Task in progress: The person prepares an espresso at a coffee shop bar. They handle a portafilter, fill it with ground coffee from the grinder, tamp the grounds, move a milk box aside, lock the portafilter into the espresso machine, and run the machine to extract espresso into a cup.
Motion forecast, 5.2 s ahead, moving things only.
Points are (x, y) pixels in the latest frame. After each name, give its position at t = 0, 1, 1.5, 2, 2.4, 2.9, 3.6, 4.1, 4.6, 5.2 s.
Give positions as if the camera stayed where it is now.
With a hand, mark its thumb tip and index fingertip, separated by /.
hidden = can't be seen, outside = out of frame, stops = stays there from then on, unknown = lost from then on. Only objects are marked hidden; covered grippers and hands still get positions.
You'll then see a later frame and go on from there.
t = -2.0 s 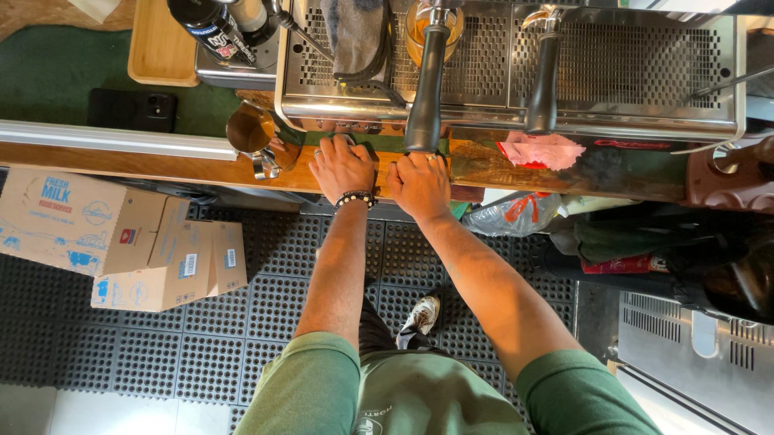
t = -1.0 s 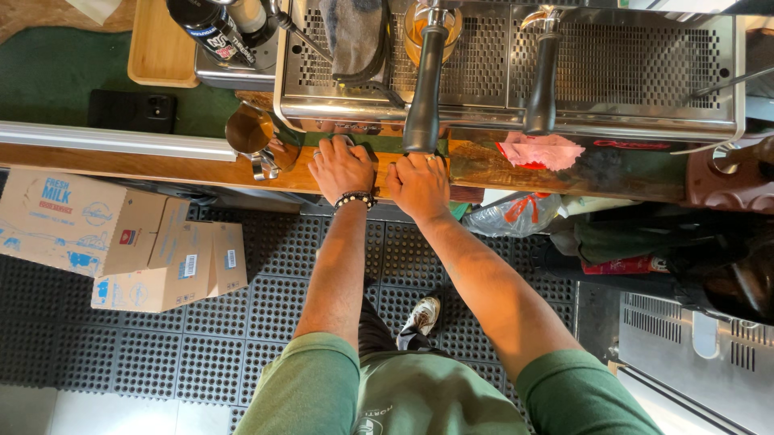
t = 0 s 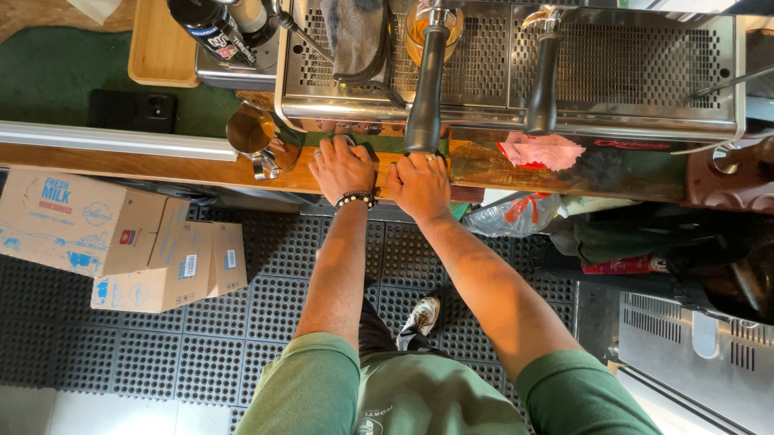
left hand: (350, 147)/(344, 147) (350, 146)/(344, 146) (351, 146)/(345, 145) (351, 147)/(344, 148) (351, 147)/(345, 147) (351, 146)/(345, 146) (353, 146)/(347, 145) (357, 148)/(349, 148) (371, 157)/(367, 153) (373, 170)/(374, 165)
right hand: (392, 166)/(402, 175) (393, 167)/(402, 175) (392, 165)/(402, 173) (392, 166)/(402, 175) (392, 166)/(403, 176) (393, 166)/(402, 174) (455, 129)/(457, 128) (480, 49)/outside (496, 62)/outside (434, 77)/(484, 38)

